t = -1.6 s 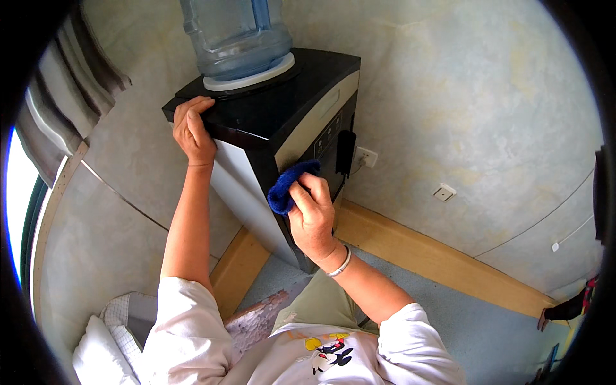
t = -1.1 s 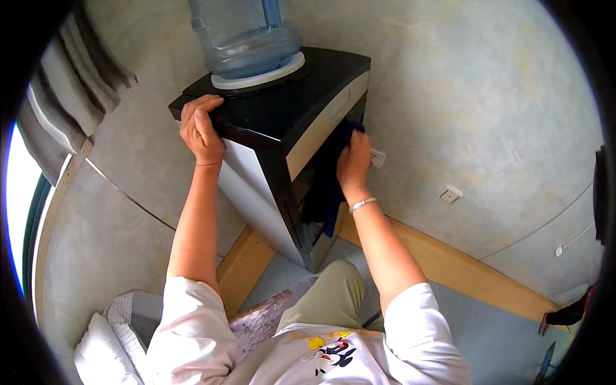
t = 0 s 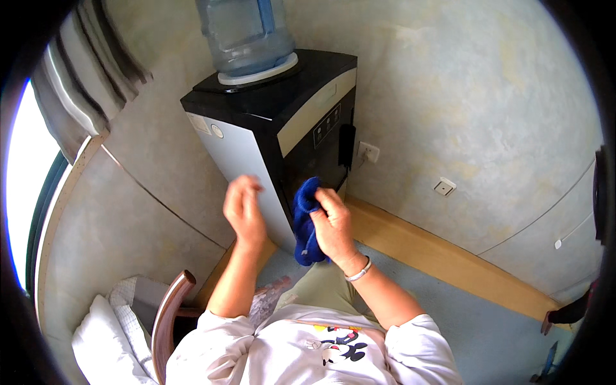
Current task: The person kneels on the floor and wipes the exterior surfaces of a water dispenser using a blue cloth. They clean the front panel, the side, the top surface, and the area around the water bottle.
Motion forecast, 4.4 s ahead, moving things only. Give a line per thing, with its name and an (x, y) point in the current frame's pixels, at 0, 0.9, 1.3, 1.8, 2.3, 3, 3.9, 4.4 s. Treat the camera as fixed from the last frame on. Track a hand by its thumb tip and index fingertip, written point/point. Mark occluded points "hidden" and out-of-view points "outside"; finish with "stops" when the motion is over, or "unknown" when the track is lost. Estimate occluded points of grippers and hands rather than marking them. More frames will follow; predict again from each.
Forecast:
blue cloth: (307, 219) (255, 237) (276, 194) (237, 164) (289, 217) (230, 160) (274, 191) (282, 208)
left hand: (252, 186)/(256, 181) (271, 223)/(261, 207) (294, 202)/(283, 181) (244, 156)/(245, 154) (299, 212)/(304, 214) (213, 142)/(220, 143) (305, 198)/(296, 181) (308, 219)/(303, 204)
right hand: (313, 205)/(312, 191) (287, 247)/(277, 238) (269, 82)/(267, 68) (257, 101)/(259, 70) (259, 96)/(263, 67) (249, 93)/(252, 72) (250, 91)/(256, 69) (252, 90)/(257, 69)

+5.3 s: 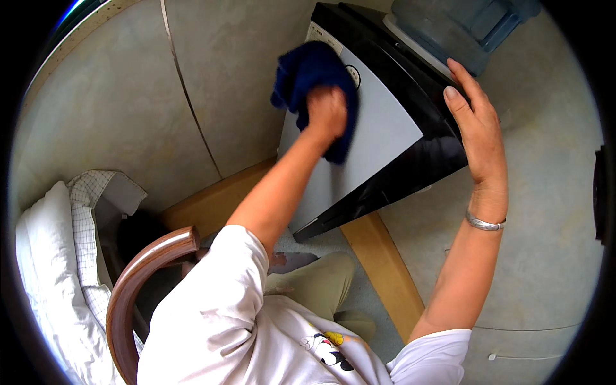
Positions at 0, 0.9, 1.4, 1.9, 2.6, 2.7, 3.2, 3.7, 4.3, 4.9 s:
blue cloth: (314, 85) (285, 149) (279, 190) (304, 210) (331, 103) (318, 132) (314, 215) (368, 117) (383, 55) (458, 94)
left hand: (337, 91)/(333, 68) (277, 136)/(287, 137) (284, 179)/(286, 180) (310, 186)/(324, 185) (346, 121)/(347, 99) (333, 143)/(330, 124) (318, 189)/(330, 190) (389, 146)/(389, 113) (412, 68)/(390, 68) (463, 134)/(461, 131)
right hand: (449, 85)/(451, 63) (466, 104)/(468, 75) (465, 91)/(460, 72) (451, 93)/(447, 79) (407, 300)/(416, 292) (398, 326)/(404, 321) (376, 326)/(376, 321) (364, 322)/(363, 318) (356, 316)/(356, 312) (345, 312)/(346, 309)

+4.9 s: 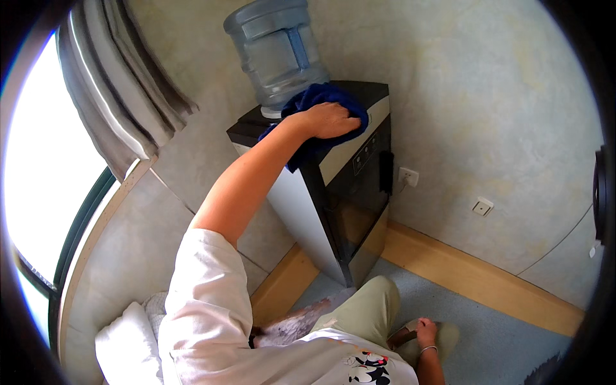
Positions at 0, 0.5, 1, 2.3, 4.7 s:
blue cloth: (322, 111) (332, 108) (266, 144) (246, 147) hidden
left hand: (348, 129)/(351, 126) (359, 127)/(350, 125) (265, 140)/(262, 145) (239, 122)/(235, 124) unknown
right hand: (419, 323)/(419, 320) (425, 320)/(423, 320) (425, 324)/(423, 322) (417, 326)/(417, 325) (395, 331)/(394, 332)

